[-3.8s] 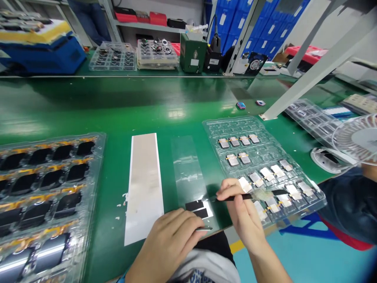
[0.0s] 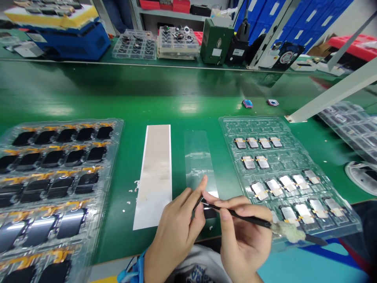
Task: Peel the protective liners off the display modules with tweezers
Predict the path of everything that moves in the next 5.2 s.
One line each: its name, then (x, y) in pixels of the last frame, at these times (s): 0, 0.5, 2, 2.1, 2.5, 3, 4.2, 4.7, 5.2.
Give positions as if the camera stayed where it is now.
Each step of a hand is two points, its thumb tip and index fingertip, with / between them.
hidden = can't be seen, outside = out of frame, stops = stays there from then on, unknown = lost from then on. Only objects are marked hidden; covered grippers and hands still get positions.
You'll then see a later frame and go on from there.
black tweezers with wrapped handle: (264, 224) (266, 236) (273, 161) (271, 160) (273, 156) (302, 165) (250, 204) (250, 201) (269, 223)
silver-backed display module: (197, 204) (198, 204) hidden hidden hidden hidden (275, 160) stops
silver-backed display module: (262, 162) (262, 162) (262, 162) (262, 162) (266, 164) (273, 174) hidden hidden (202, 214)
left hand: (199, 204)/(207, 176) (200, 204)/(207, 176) (195, 195)/(190, 170) (195, 195)/(190, 170) (195, 196)/(188, 170) (201, 205)/(202, 185) (215, 227)/(212, 228) (215, 225)/(212, 227) (200, 210)/(205, 209)
right hand: (226, 208)/(238, 215) (221, 212)/(234, 221) (266, 162)/(263, 157) (264, 163)/(260, 157) (264, 163)/(267, 158) (268, 172)/(272, 172) (226, 203)/(229, 203) (229, 200)/(234, 202) (242, 215)/(252, 220)

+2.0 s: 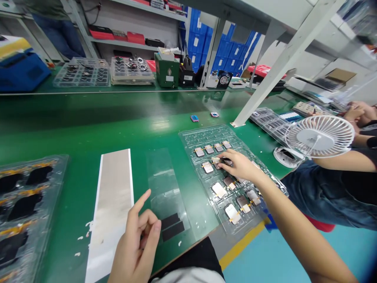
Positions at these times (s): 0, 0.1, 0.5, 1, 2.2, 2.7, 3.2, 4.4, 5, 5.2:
black tweezers with wrapped handle: (226, 161) (224, 161) (225, 157) (233, 161) (208, 205) (207, 203) (209, 217) (199, 224) stops
silver-backed display module: (216, 161) (216, 161) (218, 166) (212, 174) hidden hidden (161, 231) (150, 220) stops
left hand: (154, 215)/(149, 191) (155, 215)/(149, 191) (154, 216)/(148, 192) (163, 222)/(163, 202) (178, 239)/(178, 243) (178, 238)/(178, 241) (163, 229)/(168, 225) (161, 223)/(161, 191) (159, 221)/(162, 189) (159, 221)/(161, 190)
right hand: (221, 163)/(218, 159) (220, 164)/(217, 160) (220, 165)/(221, 160) (213, 173)/(219, 172) (190, 212)/(192, 210) (190, 208)/(195, 208) (191, 219)/(198, 220) (176, 218)/(182, 222) stops

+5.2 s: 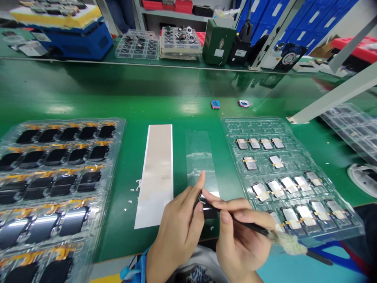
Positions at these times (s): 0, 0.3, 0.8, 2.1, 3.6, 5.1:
black tweezers with wrapped handle: (265, 232) (263, 231) (263, 233) (249, 221) (277, 166) (250, 197)
silver-backed display module: (198, 200) (198, 200) (199, 202) (213, 206) hidden (263, 163)
silver-backed display module: (250, 164) (250, 164) (250, 164) (250, 164) (259, 171) hidden
left hand: (199, 202)/(206, 173) (199, 202)/(205, 174) (201, 205)/(206, 173) (211, 209)/(214, 180) (195, 202)/(197, 187) (207, 216)/(211, 222)
right hand: (225, 209)/(239, 219) (224, 208)/(238, 217) (223, 210)/(234, 222) (236, 204)/(236, 211) (256, 171)/(256, 168) (230, 197)/(235, 196)

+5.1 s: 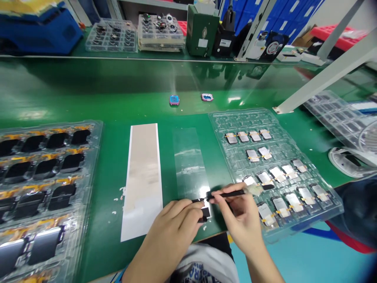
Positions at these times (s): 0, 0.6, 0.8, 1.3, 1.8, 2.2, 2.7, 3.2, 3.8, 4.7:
black tweezers with wrapped handle: (240, 193) (261, 239) (257, 237) (254, 234) (252, 234) (252, 240) (269, 226) (253, 156) (269, 144) (239, 131)
silver-backed display module: hidden (187, 206) (185, 205) (186, 203) (186, 203) (187, 204) (192, 206) (239, 156) stops
left hand: (198, 217)/(202, 223) (189, 206)/(199, 188) (189, 205)/(198, 180) (187, 207)/(195, 178) (187, 205)/(196, 177) (188, 207)/(195, 178) (190, 209)/(198, 180) (193, 201)/(184, 170) (192, 197)/(182, 169) (188, 194)/(180, 170)
right hand: (220, 194)/(225, 193) (217, 218)/(232, 228) (212, 215)/(228, 225) (210, 214)/(224, 223) (210, 212)/(224, 222) (208, 214)/(220, 227) (225, 208)/(216, 207) (249, 157)/(247, 160) (260, 153)/(264, 148) (233, 138)/(236, 132)

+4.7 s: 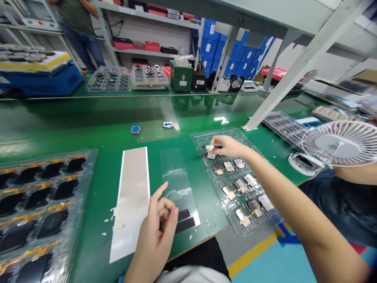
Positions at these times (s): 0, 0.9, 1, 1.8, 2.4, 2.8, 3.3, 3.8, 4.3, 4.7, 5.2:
black tweezers with wrapped handle: (213, 147) (217, 192) (215, 196) (217, 195) (214, 208) (211, 209) (211, 209) (210, 209) (211, 213) (210, 213) (212, 207)
silver-backed display module: (211, 154) (180, 216) (181, 215) (174, 207) (168, 212) (169, 207) (170, 207) (171, 206) (171, 206) (171, 207) (171, 211)
left hand: (172, 204)/(166, 184) (178, 221)/(181, 226) (178, 219)/(181, 224) (174, 214)/(173, 223) (173, 209)/(178, 188) (172, 209)/(172, 181) (171, 209)/(172, 180) (170, 209)/(171, 180) (169, 210)/(171, 181) (170, 210)/(172, 181) (171, 209)/(175, 182)
right hand: (210, 153)/(212, 148) (202, 197)/(201, 199) (199, 200)/(202, 200) (209, 192)/(213, 193) (193, 205)/(200, 207) (190, 205)/(197, 207) (189, 205)/(197, 206) (190, 204)/(198, 206) (189, 206)/(197, 208) (188, 207)/(194, 210) (192, 205)/(197, 207)

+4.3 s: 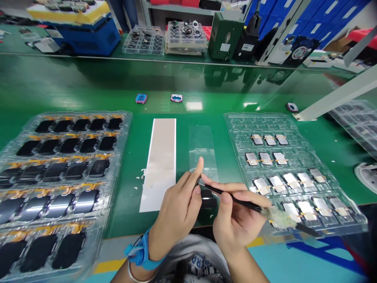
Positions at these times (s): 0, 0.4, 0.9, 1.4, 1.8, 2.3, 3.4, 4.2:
black tweezers with wrapped handle: (256, 208) (254, 207) (258, 202) (256, 210) (255, 208) (232, 203) (286, 131) (314, 128)
silver-backed display module: (197, 182) (197, 183) (196, 187) (197, 187) (197, 188) (208, 197) (296, 155) (296, 155)
silver-backed display module: (282, 139) (282, 139) (282, 139) (282, 139) (282, 139) (282, 139) (283, 138) (295, 135)
left hand: (197, 186)/(202, 158) (197, 187)/(203, 159) (198, 186)/(206, 160) (198, 187)/(204, 160) (200, 186)/(205, 160) (206, 194)/(208, 167) (194, 176)/(190, 158) (198, 183)/(195, 162)
right hand: (224, 191)/(237, 197) (222, 191)/(233, 197) (227, 191)/(238, 195) (224, 193)/(234, 200) (224, 193)/(232, 199) (224, 198)/(227, 205) (280, 142)/(280, 137) (292, 132)/(289, 134)

